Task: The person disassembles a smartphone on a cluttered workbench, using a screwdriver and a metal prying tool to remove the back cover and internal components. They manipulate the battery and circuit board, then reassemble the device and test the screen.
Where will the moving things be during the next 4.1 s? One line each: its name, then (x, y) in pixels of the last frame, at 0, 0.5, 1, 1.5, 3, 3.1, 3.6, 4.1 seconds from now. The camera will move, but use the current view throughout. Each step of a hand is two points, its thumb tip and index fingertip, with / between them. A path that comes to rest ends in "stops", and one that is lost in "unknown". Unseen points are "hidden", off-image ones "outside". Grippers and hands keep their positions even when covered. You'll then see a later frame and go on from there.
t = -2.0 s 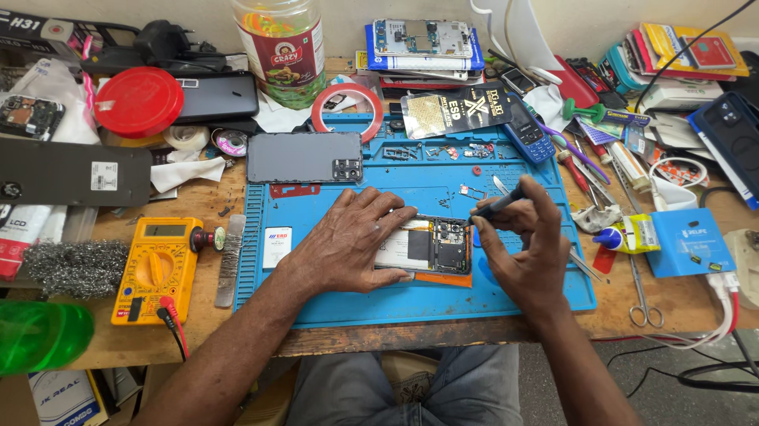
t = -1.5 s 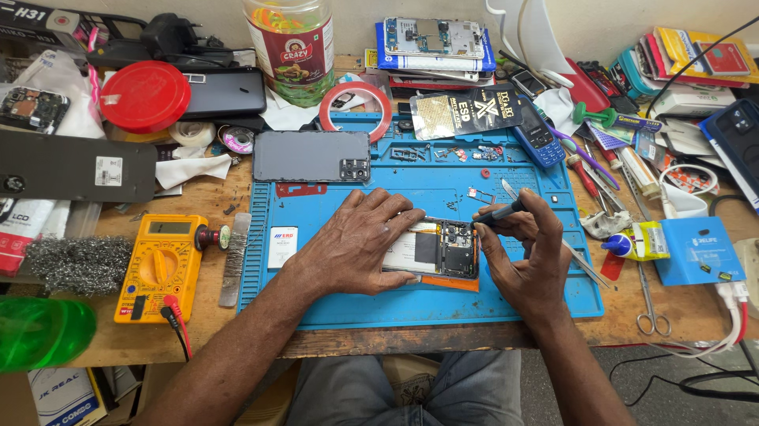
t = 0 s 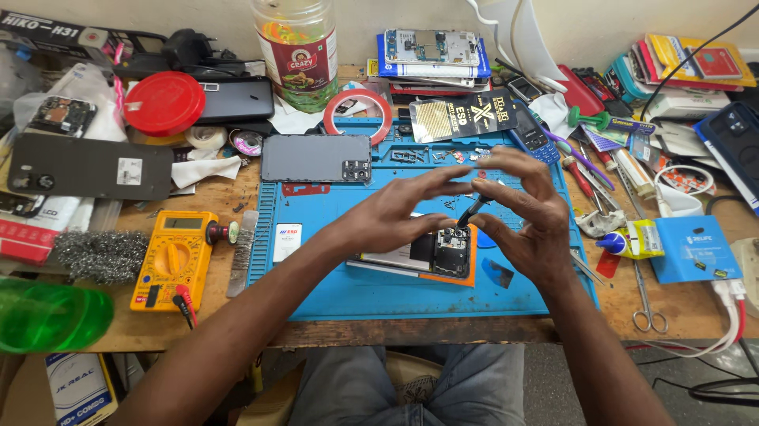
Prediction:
black precision screwdriver: (477, 205) (480, 198) (485, 201) (483, 205) (522, 170) (530, 170) (525, 186) (531, 248)
metal tweezers: (586, 267) (586, 267) (586, 267) (586, 267) (586, 267) (586, 267) (586, 267) (555, 237)
hollow phone midframe: (413, 251) (413, 251) (413, 251) (413, 251) (413, 251) (413, 251) (413, 251) (421, 238)
left hand: (448, 230)/(471, 172) (474, 228)/(485, 164) (466, 224)/(489, 165) (460, 224)/(468, 182) (450, 194)/(446, 191) (443, 188)/(445, 188) (422, 199)/(429, 177) (391, 259)/(420, 191)
right hand: (467, 224)/(476, 185) (464, 216)/(478, 184) (464, 217)/(480, 178) (467, 215)/(487, 161) (501, 171)/(549, 129) (504, 169)/(555, 127) (499, 174)/(513, 138) (546, 237)/(547, 215)

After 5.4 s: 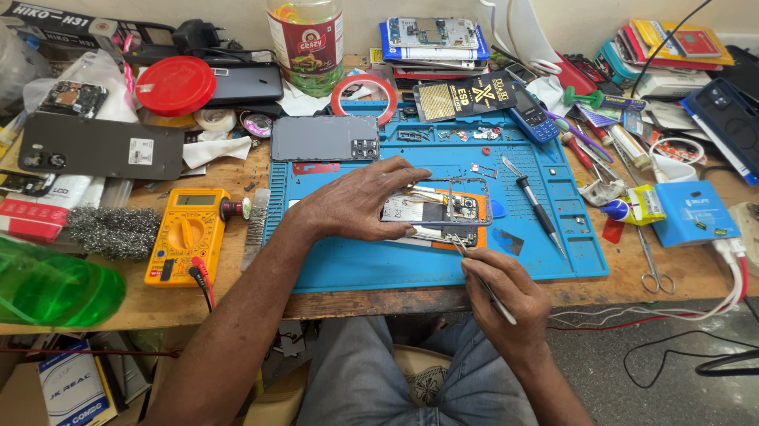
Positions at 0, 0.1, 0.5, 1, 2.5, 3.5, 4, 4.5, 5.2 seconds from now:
opened smartphone with exposed battery: (421, 215) (420, 214) (422, 212) (423, 211) (424, 214) (411, 210) stops
metal tweezers: (486, 284) (479, 286) (478, 285) (589, 280) (488, 251) (488, 242) (487, 240) (487, 241) (523, 243)
black motherboard cover plate: (459, 218) (459, 218) (461, 214) (565, 233) stops
left hand: (407, 236)/(426, 173) (406, 239)/(425, 173) (399, 235)/(426, 169) (403, 229)/(428, 165) (422, 243)/(443, 188) (433, 201)/(440, 200) (432, 205)/(435, 198) (398, 234)/(431, 167) (397, 200)/(414, 170)
right hand: (465, 271)/(466, 260) (463, 275)/(459, 262) (468, 277)/(457, 261) (551, 250)/(543, 233) (461, 254)/(491, 193) (462, 244)/(484, 194) (462, 242)/(484, 194) (460, 245)/(487, 190) (489, 230)/(524, 186)

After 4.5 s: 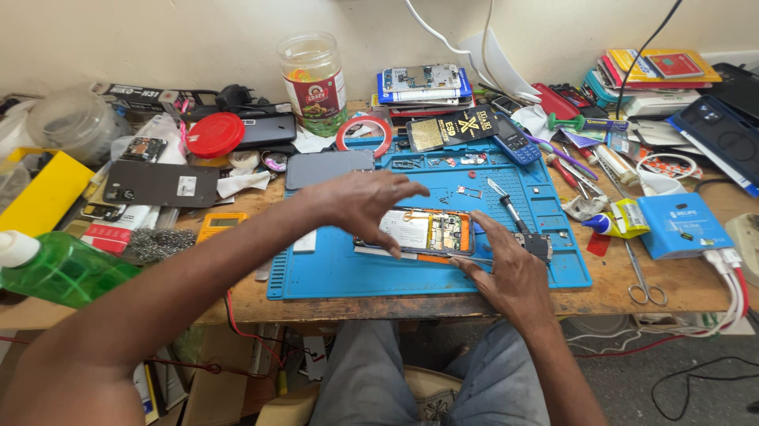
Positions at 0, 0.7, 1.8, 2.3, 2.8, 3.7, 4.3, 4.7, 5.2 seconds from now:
opened smartphone with exposed battery: (410, 230) (407, 231) (408, 231) (424, 183) (426, 181) (429, 195) (419, 188) stops
metal tweezers: (474, 259) (506, 259) (530, 221) (543, 229) stops
hollow phone midframe: (415, 231) (421, 215) (327, 164) stops
left hand: (394, 254)/(423, 193) (396, 225)/(412, 197) (395, 262)/(408, 202) (419, 175)/(420, 166) (382, 155)/(452, 160) (384, 167)/(450, 176) (367, 165)/(445, 174) (364, 165)/(437, 168) (361, 164)/(433, 165)
right hand: (453, 264)/(477, 212) (479, 249)/(510, 208) (510, 227)/(532, 200) (467, 227)/(468, 205) (471, 178)/(467, 165) (453, 172)/(438, 135) (437, 215)/(431, 193) (432, 241)/(416, 210) (424, 248)/(416, 228)

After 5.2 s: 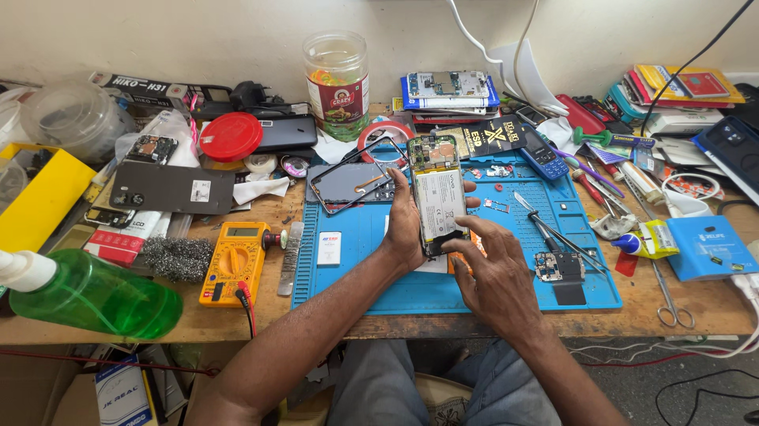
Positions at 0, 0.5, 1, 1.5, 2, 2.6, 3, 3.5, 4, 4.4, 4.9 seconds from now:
opened smartphone with exposed battery: (440, 195) (438, 194) (447, 201) (449, 203) (443, 198) (439, 195) (421, 188) (412, 179) (419, 184) (430, 150) (432, 166)
left hand: (388, 173)/(460, 175) (383, 172)/(461, 175) (396, 174)/(470, 176) (400, 178)/(469, 186) (381, 172)/(470, 180) (377, 173)/(463, 176) (359, 166)/(441, 157) (355, 162)/(428, 146) (361, 163)/(435, 156) (369, 131)/(439, 116) (378, 146)/(443, 135)
right hand: (455, 264)/(450, 245) (452, 277)/(445, 246) (467, 197)/(464, 159) (457, 206)/(455, 165) (445, 248)/(448, 211) (444, 274)/(443, 250) (599, 212)/(609, 198) (671, 216)/(674, 198) (650, 187)/(640, 175) (609, 178)/(598, 170) (629, 148)/(623, 136)

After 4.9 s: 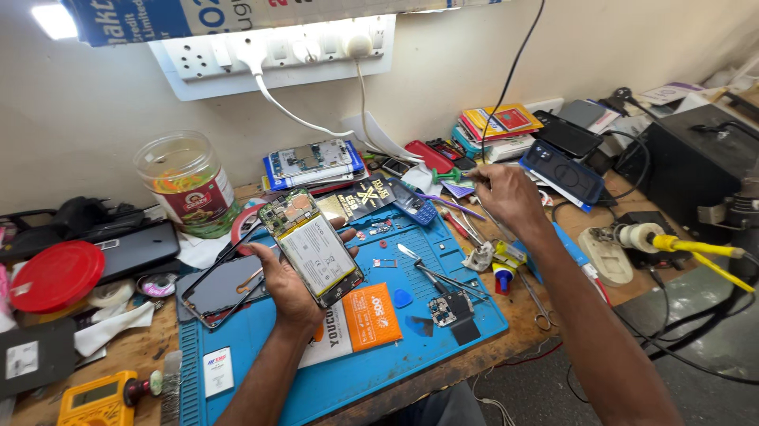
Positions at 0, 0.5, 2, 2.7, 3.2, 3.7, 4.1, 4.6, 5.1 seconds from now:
opened smartphone with exposed battery: (311, 248) (322, 251) (327, 249) (328, 248) (349, 245) (386, 268) (368, 240) (364, 246) (362, 242)
black motherboard cover plate: (451, 310) (451, 310) (451, 310) (451, 310) (457, 294) (277, 243) (241, 276) (249, 270) (249, 270)
flat metal prying blade: (172, 388) (172, 388) (172, 388) (172, 388) (172, 388) (172, 388) (172, 388) (178, 394) (194, 336)
crumpled white tissue: (419, 179) (419, 179) (474, 259) (478, 254) stops
left hand: (245, 248)/(316, 212) (260, 248)/(329, 217) (268, 244)/(342, 220) (271, 241)/(349, 218) (299, 234)/(371, 223) (356, 230)/(398, 234) (334, 234)/(400, 222) (316, 214)/(379, 201) (317, 222)/(377, 204)
right hand: (477, 184)/(471, 174) (476, 168)/(467, 168) (539, 187)/(531, 192) (470, 252)/(468, 241) (467, 304)/(461, 277) (286, 243)/(277, 225) (255, 297)/(256, 272) (210, 398)/(190, 402) (215, 357)/(187, 357)

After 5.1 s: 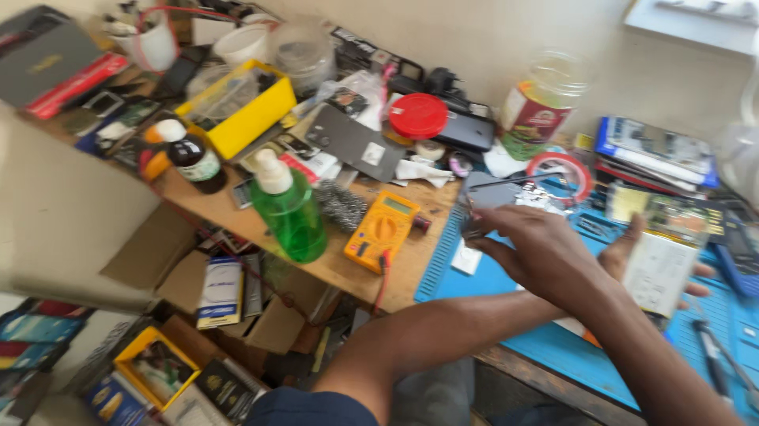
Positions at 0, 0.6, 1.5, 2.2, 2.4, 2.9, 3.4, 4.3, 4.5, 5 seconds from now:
opened smartphone with exposed battery: (662, 260) (649, 268) (646, 270) (655, 279) (657, 278) (659, 284) (659, 284) stops
flat metal prying blade: (472, 222) outside (733, 380) (719, 374) (746, 377) (727, 380) outside outside outside outside
left hand: (634, 210)/(718, 238) (606, 217)/(698, 254) (606, 221)/(691, 255) (623, 233)/(707, 280) (619, 229)/(703, 270) (628, 235)/(711, 292) (624, 232)/(708, 284) (626, 234)/(706, 281) (627, 239)/(707, 289) (629, 243)/(702, 294)
right hand: (484, 249)/(467, 233) (728, 349)/(745, 341) (696, 350)/(707, 335) (684, 340)/(703, 330) (699, 348)/(703, 337) (695, 345)/(715, 334) (714, 344)/(712, 334) (743, 347)/(746, 335) (732, 332)/(736, 320) (737, 329)/(743, 317)

